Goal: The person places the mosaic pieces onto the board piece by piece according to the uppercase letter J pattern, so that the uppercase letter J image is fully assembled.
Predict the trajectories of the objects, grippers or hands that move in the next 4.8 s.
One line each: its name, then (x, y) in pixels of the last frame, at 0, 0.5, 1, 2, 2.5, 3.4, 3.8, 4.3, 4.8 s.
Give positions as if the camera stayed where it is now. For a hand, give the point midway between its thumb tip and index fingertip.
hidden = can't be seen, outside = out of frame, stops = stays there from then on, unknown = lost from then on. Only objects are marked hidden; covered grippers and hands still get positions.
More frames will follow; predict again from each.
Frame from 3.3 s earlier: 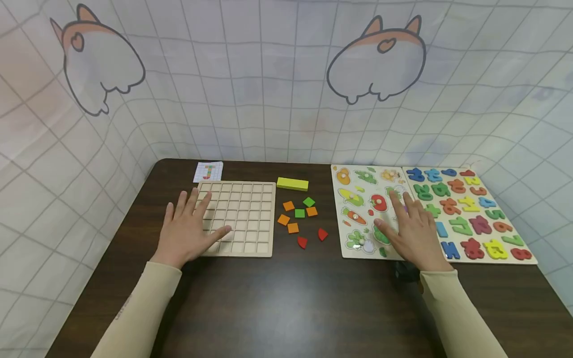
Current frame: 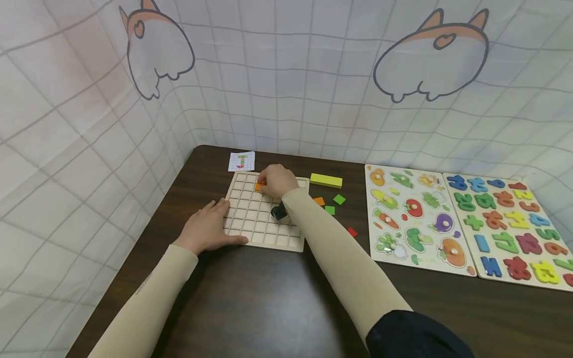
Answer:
orange square tile: (320, 201) (320, 201) (320, 201) (318, 202) (295, 192) (279, 189) stops
right hand: (259, 186) (261, 185) (303, 190) (317, 202) (294, 191) (278, 188) (288, 188) (320, 190) (339, 199)

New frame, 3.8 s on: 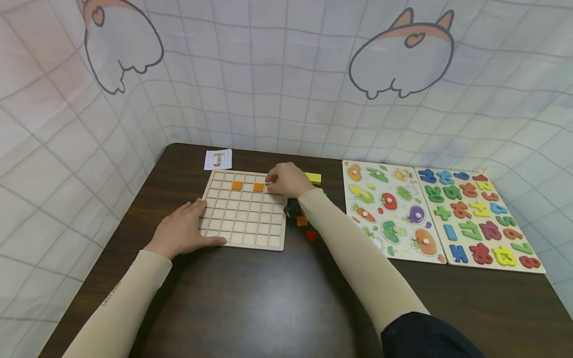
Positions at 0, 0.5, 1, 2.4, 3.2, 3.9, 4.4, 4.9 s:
green square tile: (320, 196) (320, 195) (321, 194) (254, 187) (247, 186) stops
right hand: (267, 185) (299, 187) (318, 196) (253, 186) (248, 186) (279, 198) (291, 210) (286, 203)

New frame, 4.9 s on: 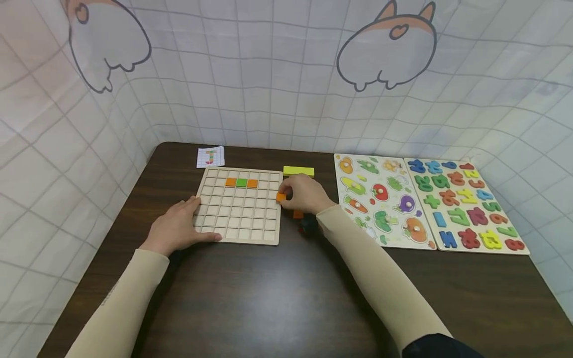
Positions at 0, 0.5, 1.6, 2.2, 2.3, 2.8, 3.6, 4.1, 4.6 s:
orange square tile: (281, 197) (252, 191) (240, 192) stops
green square tile: (308, 199) (308, 199) (308, 199) (307, 199) (307, 198) (306, 198) (280, 194) (245, 199) (237, 199)
right hand: (279, 198) (251, 191) (245, 191) (287, 197) (291, 198) (304, 199) (278, 194) (245, 197) (237, 201)

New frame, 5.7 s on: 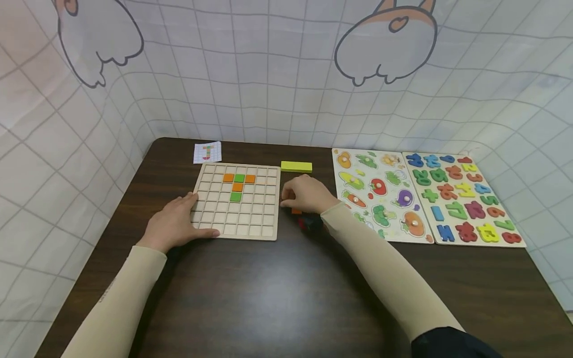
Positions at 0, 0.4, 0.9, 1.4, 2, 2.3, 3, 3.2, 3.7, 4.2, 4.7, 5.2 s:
orange square tile: (296, 211) (296, 209) (278, 206) (242, 206) (233, 207) stops
red quarter-circle tile: (323, 216) (323, 216) (323, 216) (323, 216) (323, 216) (323, 216) (323, 216) (323, 217) (319, 212) (317, 209) (316, 207) (304, 204)
right hand: (282, 203) (294, 210) (277, 205) (242, 205) (234, 206) (243, 206) (302, 207) (313, 211) (315, 213) (315, 209) (313, 208) (301, 205)

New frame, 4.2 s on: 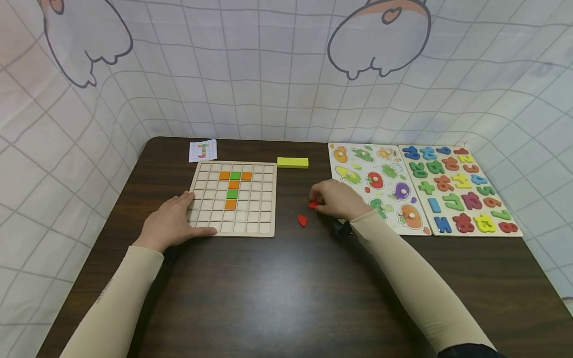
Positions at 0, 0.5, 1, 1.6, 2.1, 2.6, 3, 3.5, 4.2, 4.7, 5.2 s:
red quarter-circle tile: (313, 205) (312, 203) (301, 200) (249, 209) (229, 213) stops
red quarter-circle tile: (303, 220) (303, 220) (303, 220) (303, 220) (303, 220) (303, 220) (303, 220) (303, 219) (303, 217) (289, 211) (244, 208)
right hand: (312, 205) (309, 204) (298, 201) (250, 212) (231, 214) (229, 214) (233, 209) (270, 211) (298, 219) (287, 212) (244, 210)

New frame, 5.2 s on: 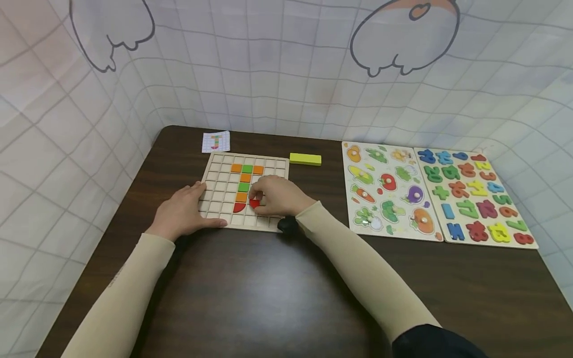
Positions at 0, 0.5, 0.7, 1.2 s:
red quarter-circle tile: (254, 203) (229, 204) stops
right hand: (255, 204) (230, 205) (229, 206) (232, 201)

